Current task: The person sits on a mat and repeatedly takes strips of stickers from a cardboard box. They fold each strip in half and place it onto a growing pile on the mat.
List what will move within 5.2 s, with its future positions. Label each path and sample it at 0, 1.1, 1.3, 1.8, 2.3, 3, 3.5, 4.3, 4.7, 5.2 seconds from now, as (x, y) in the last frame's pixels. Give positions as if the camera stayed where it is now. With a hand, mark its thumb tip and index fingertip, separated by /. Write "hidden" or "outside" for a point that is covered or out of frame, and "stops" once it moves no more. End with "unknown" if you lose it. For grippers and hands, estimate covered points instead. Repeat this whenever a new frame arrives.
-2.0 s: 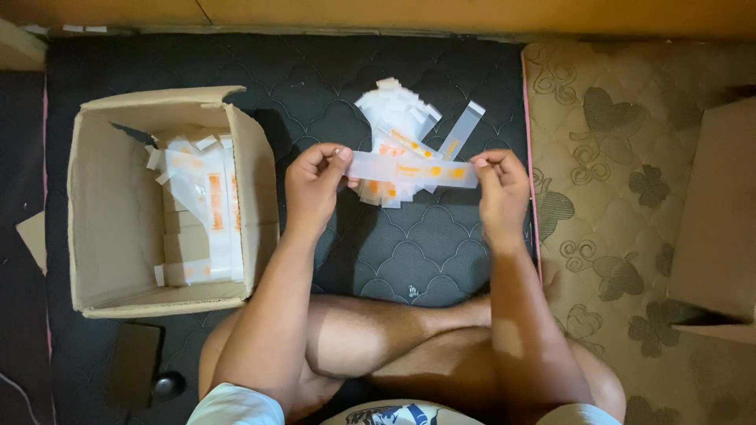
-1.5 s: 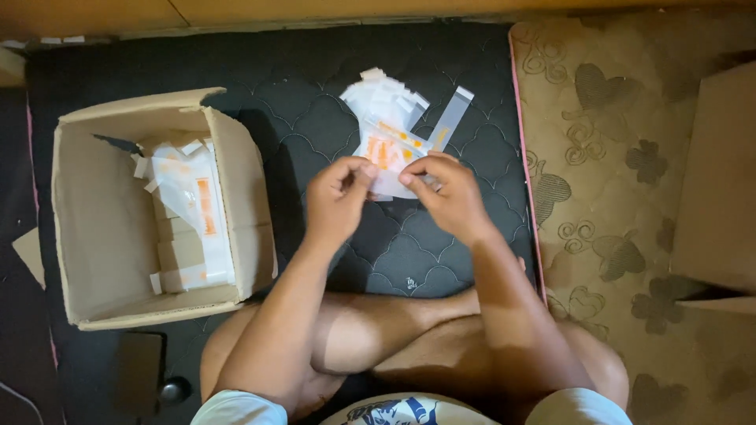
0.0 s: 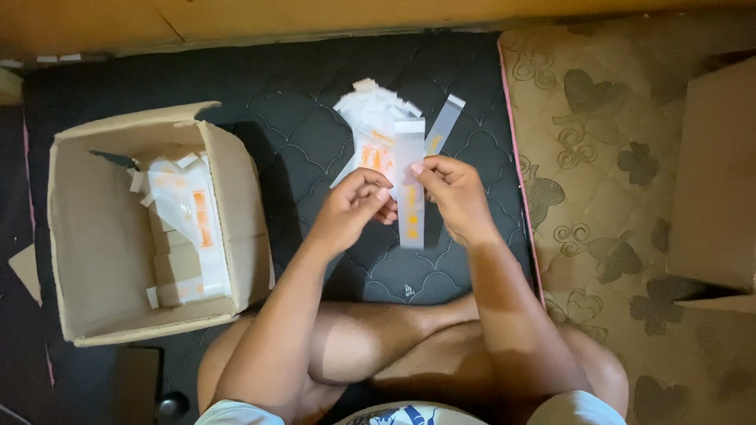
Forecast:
translucent sticker strip with orange dots: (410, 184) (382, 187) (382, 186) (385, 185) (424, 156) (429, 174) (403, 157) (402, 158) (402, 158) (396, 152)
left hand: (384, 192)/(388, 184) (363, 173)/(366, 172) (362, 173)/(365, 170) (371, 179)/(376, 173) (359, 173)/(354, 156) (357, 170)/(358, 167) (335, 155)/(337, 151) (328, 154)/(334, 148) (328, 155)/(333, 149) (320, 150)/(324, 143)
right hand: (414, 168)/(411, 168) (381, 259)/(374, 246) (380, 256)/(372, 244) (390, 200)/(386, 185) (443, 157)/(446, 153) (434, 160)/(421, 153) (464, 152)/(447, 148) (462, 153)/(454, 147) (462, 155)/(453, 148) (456, 148)/(460, 146)

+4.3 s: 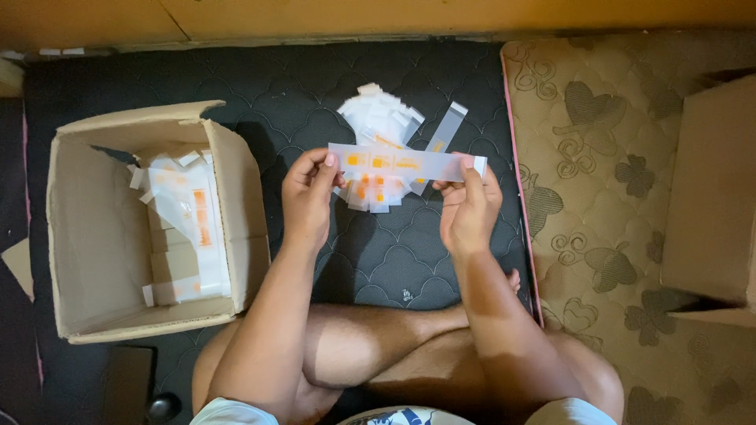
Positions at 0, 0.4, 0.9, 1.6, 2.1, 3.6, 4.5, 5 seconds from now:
translucent sticker strip with orange dots: (406, 164) (406, 164) (401, 158) (396, 157) (402, 159) (399, 159) (398, 196) (390, 171)
left hand: (333, 158)/(339, 152) (333, 159)/(338, 152) (326, 154)/(329, 147) (326, 155)/(329, 149) (334, 161)/(327, 144) (332, 161)/(328, 151) (377, 182)/(381, 182) (320, 158)/(325, 155)
right hand: (466, 161)/(458, 155) (466, 163)/(458, 156) (460, 156)/(464, 154) (469, 159)/(462, 156) (463, 160)/(479, 146) (462, 163)/(476, 148) (408, 187)/(406, 186) (448, 167)/(448, 167)

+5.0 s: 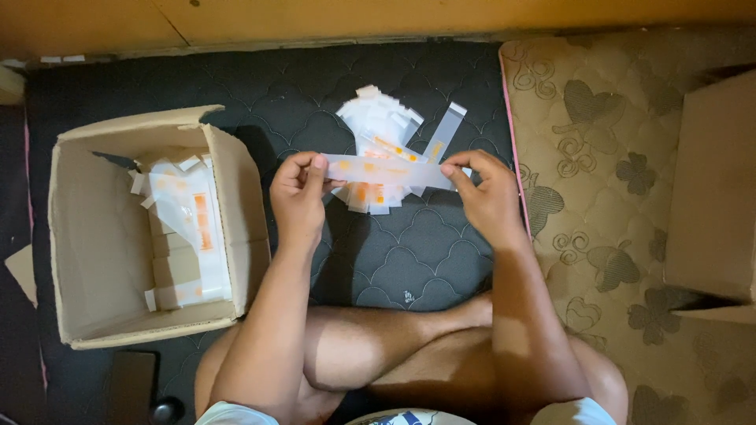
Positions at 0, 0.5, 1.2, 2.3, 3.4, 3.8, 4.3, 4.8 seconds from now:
translucent sticker strip with orange dots: (387, 172) (387, 172) (401, 196) (376, 215) (379, 164) (387, 164) (388, 167) (389, 155)
left hand: (317, 160)/(322, 158) (316, 159)/(323, 158) (382, 198)/(379, 165) (369, 177)/(366, 174) (334, 168)/(312, 155) (331, 168)/(324, 163) (324, 169)/(324, 165) (318, 158)/(318, 153)
right hand: (445, 167)/(445, 167) (444, 166)/(442, 168) (417, 191)/(422, 159) (378, 250)/(379, 239) (432, 168)/(434, 165) (446, 158)/(442, 157) (456, 162)/(447, 160) (463, 152)/(464, 147)

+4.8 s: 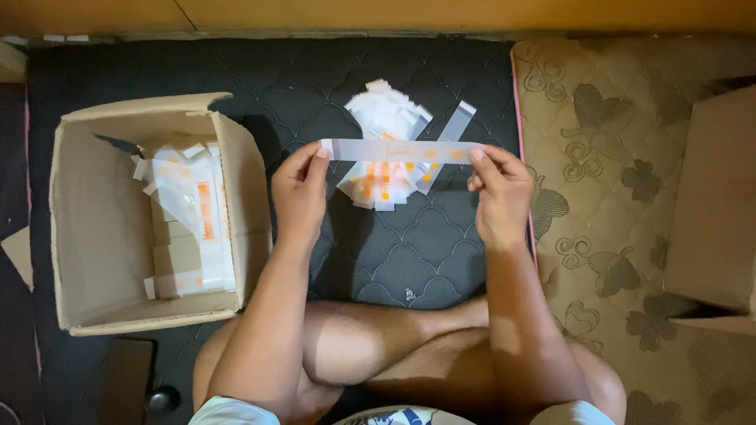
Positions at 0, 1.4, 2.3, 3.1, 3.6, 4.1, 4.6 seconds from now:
translucent sticker strip with orange dots: (400, 151) (391, 164) (404, 162) (398, 170) (384, 156) (376, 161) (377, 159)
translucent sticker strip with orange dots: (395, 141) (395, 141) hidden hidden (406, 141) (421, 124) (398, 140)
left hand: (328, 152)/(328, 146) (329, 153)/(325, 144) (383, 190)/(370, 142) (383, 193)/(382, 151) (372, 180)/(369, 142) (365, 171)/(363, 143) (368, 167)/(368, 151)
right hand: (475, 152)/(477, 147) (451, 174)/(450, 157) (414, 179)/(415, 162) (417, 185)/(415, 153) (406, 158)/(405, 134) (428, 151)/(429, 128) (403, 156)/(395, 140)

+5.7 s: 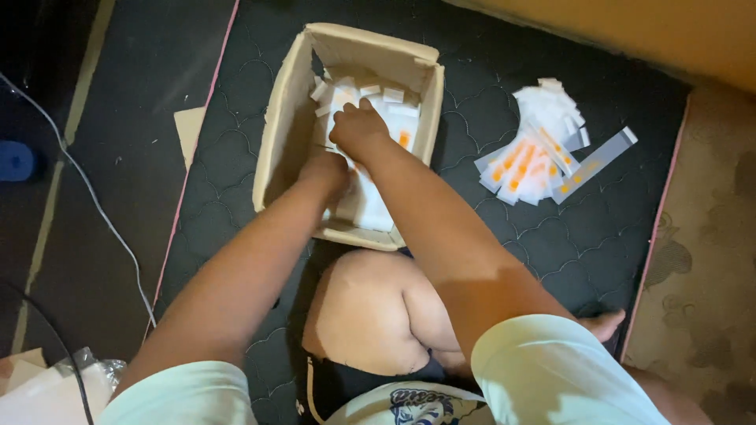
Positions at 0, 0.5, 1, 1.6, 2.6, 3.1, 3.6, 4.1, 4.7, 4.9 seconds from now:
translucent sticker strip with orange squares: hidden (345, 154) (460, 150) (568, 184) (610, 203) (607, 182) (600, 175) (600, 172) (590, 182) (575, 191)
left hand: (342, 181)/(341, 180) (334, 170)/(335, 166) (415, 149)/(414, 132) (533, 160)/(527, 156) (572, 173)/(568, 170) (547, 147)/(546, 144) (539, 139)/(535, 140) (532, 138)/(528, 139) (537, 169)/(550, 148) (575, 178)/(576, 163)
right hand: (356, 138)/(346, 146) (363, 128)/(359, 137) (508, 152)/(510, 140) (628, 201)/(630, 194) (571, 191)/(584, 177) (652, 189)/(635, 180) (681, 198)/(649, 184) (680, 195)/(644, 180) (635, 189)/(626, 180) (595, 188)/(587, 191)

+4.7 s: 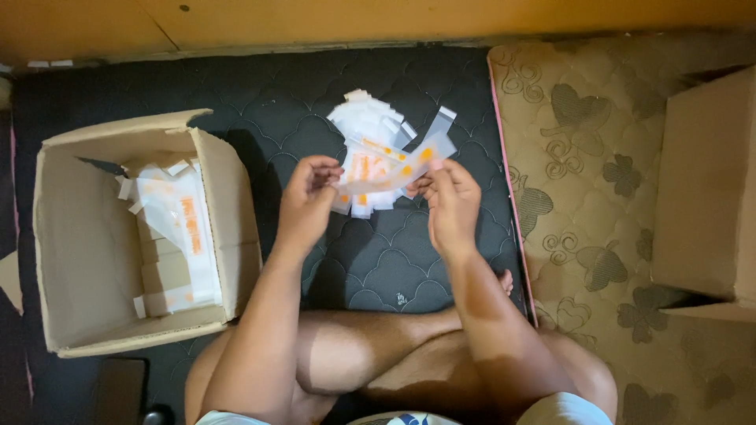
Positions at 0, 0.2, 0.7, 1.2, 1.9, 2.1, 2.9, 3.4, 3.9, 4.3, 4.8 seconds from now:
translucent sticker strip with orange squares: (390, 178) (377, 194) (386, 221) (376, 236) (378, 236) (373, 233) (363, 235) (359, 234) (358, 231) (349, 197) (383, 165)
left hand: (335, 187)/(336, 163) (361, 186)/(358, 171) (376, 200)/(380, 197) (370, 195)/(374, 194) (366, 188)/(369, 183) (362, 184)/(365, 183) (345, 171)/(348, 169) (342, 169)/(344, 165) (343, 167)/(344, 163) (300, 153)/(304, 150) (307, 163)/(307, 161)
right hand: (434, 168)/(425, 162) (399, 182)/(394, 186) (382, 188)/(386, 192) (396, 182)/(384, 191) (390, 186)/(377, 184) (386, 188)/(371, 187) (359, 261)/(352, 253) (356, 297)/(350, 284) (355, 294)/(349, 280) (382, 252)/(379, 240) (436, 179)/(437, 170)

